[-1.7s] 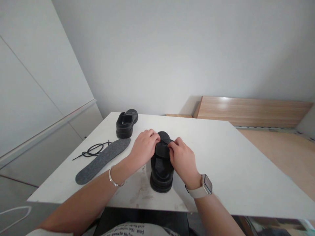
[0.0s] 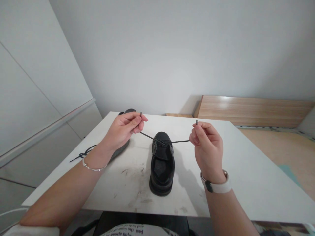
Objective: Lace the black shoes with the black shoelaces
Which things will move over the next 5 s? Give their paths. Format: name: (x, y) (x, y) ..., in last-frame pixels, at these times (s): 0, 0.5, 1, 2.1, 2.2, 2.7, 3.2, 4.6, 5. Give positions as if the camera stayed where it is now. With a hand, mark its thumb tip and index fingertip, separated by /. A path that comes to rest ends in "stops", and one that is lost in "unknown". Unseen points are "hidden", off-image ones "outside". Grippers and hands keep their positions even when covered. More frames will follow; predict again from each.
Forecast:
left hand: (143, 118)/(145, 121) (124, 124)/(125, 124) (147, 142)/(148, 144) (156, 150)/(156, 150) (156, 150)/(157, 150) (163, 161)/(159, 151) (155, 153)/(158, 148) (153, 147)/(153, 146) (154, 147)/(157, 149)
right hand: (197, 125)/(196, 127) (220, 140)/(221, 142) (188, 150)/(186, 150) (176, 153)/(174, 155) (176, 153)/(174, 155) (176, 153)/(174, 155) (176, 149)/(173, 150) (174, 150)/(172, 152) (174, 150)/(170, 150)

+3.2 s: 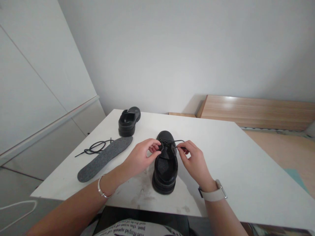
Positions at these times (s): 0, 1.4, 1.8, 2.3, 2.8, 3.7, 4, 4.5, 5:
black shoelace: (168, 143) (168, 143) (168, 142) (168, 143) (168, 137) (170, 134) (171, 133) (168, 144) (167, 145)
left hand: (158, 152)/(161, 147) (157, 145)/(157, 145) (157, 145)/(160, 147) (158, 149)/(162, 147) (166, 134)/(168, 137) (178, 124)/(175, 123) (175, 127)/(175, 122) (144, 127)/(142, 129) (157, 148)/(159, 150)
right hand: (180, 148)/(177, 149) (178, 149)/(175, 151) (178, 149)/(173, 149) (174, 154)/(169, 148) (174, 139)/(170, 141) (177, 124)/(173, 115) (175, 127)/(173, 128) (199, 136)/(198, 139) (180, 152)/(176, 153)

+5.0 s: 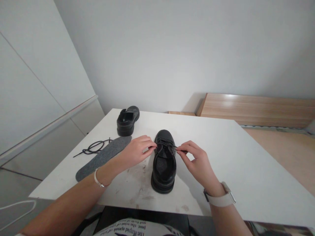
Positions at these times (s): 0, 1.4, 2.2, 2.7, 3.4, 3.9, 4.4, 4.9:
left hand: (155, 148)/(158, 149) (163, 143)/(166, 144) (167, 144)/(169, 144) (172, 147)/(172, 149) (166, 146)/(168, 147) (160, 145)/(156, 147) (173, 152)/(172, 144) (169, 144)/(171, 143)
right hand: (179, 151)/(175, 152) (174, 147)/(169, 149) (170, 139)/(169, 138) (169, 140)/(165, 141) (168, 144)/(165, 143) (182, 145)/(179, 145) (170, 145)/(167, 144) (176, 145)/(178, 141)

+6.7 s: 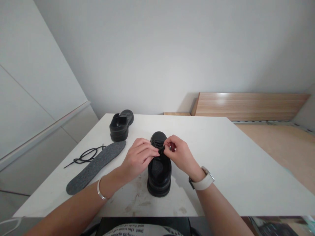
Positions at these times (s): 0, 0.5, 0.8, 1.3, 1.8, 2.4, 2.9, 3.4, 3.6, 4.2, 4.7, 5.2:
black leather shoe: (159, 166) (159, 165) (167, 163) (202, 141) (206, 140) stops
black leather shoe: (121, 126) (121, 126) (122, 124) (123, 124) (136, 124) (159, 155) (158, 160) (158, 160) (158, 160) (156, 164) (165, 166) (167, 168)
gray felt insole: (96, 166) (96, 166) (96, 166) (96, 166) (96, 166) (96, 166) (108, 157) (113, 157) (117, 157) (150, 154) (172, 156) (190, 171)
black shoelace: (160, 148) (159, 150) (166, 147) (203, 132) (207, 131) stops
left hand: (156, 151)/(159, 155) (145, 148)/(142, 134) (122, 133)/(119, 125) (125, 129)/(123, 129) (136, 132)/(137, 132) (168, 184)/(166, 171) (117, 153)/(110, 145) unknown
right hand: (166, 148)/(164, 148) (163, 158)/(165, 143) (178, 151)/(171, 147) (213, 134)/(210, 131) (221, 132)/(219, 132) (233, 133)/(223, 134) (241, 135)/(229, 136) (238, 140)/(225, 140) (184, 152)/(184, 143) (156, 160)/(154, 164) (175, 158)/(174, 163) (197, 182)/(206, 188)

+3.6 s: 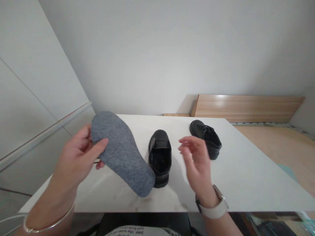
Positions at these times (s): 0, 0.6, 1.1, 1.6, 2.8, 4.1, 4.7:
black leather shoe: (160, 158) (157, 162) (165, 165) (167, 167) (163, 163) hidden (156, 161)
gray felt insole: (122, 153) (153, 151) (173, 153) (192, 166) hidden hidden hidden
black shoelace: (95, 153) (95, 153) (95, 153) (95, 153) (95, 153) (107, 153) (124, 151)
left hand: (109, 139)/(107, 133) (155, 153)/(163, 143) (163, 142)/(162, 145) (165, 139)/(162, 145) (163, 137)/(161, 142) (108, 152)/(104, 151) (134, 149)/(136, 147)
right hand: (184, 150)/(184, 141) (158, 158)/(156, 162) (176, 156)/(175, 161) (197, 178)/(205, 184) (168, 167)/(164, 158) unknown

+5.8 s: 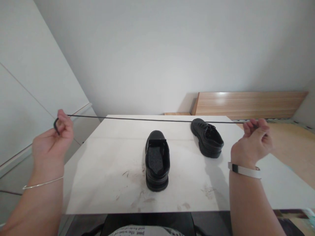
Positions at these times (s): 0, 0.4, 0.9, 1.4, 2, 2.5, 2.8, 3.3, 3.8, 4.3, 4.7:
black leather shoe: (157, 161) (157, 161) (157, 161) (157, 161) (157, 161) (157, 161) (157, 161) (157, 161) (158, 168) stops
gray felt insole: (157, 161) (157, 161) (157, 161) (157, 161) (157, 161) (157, 161) (157, 161) (157, 162) (158, 171) stops
black shoelace: (155, 120) (151, 124) (155, 136) (161, 134) stops
left hand: (56, 124)/(55, 113) (64, 121)/(65, 118) (132, 129)/(135, 132) (151, 139)/(156, 141) (145, 144)/(148, 144) (149, 142)/(151, 143) (150, 142)/(151, 143) (154, 141)/(156, 142) (148, 148)/(153, 150) stops

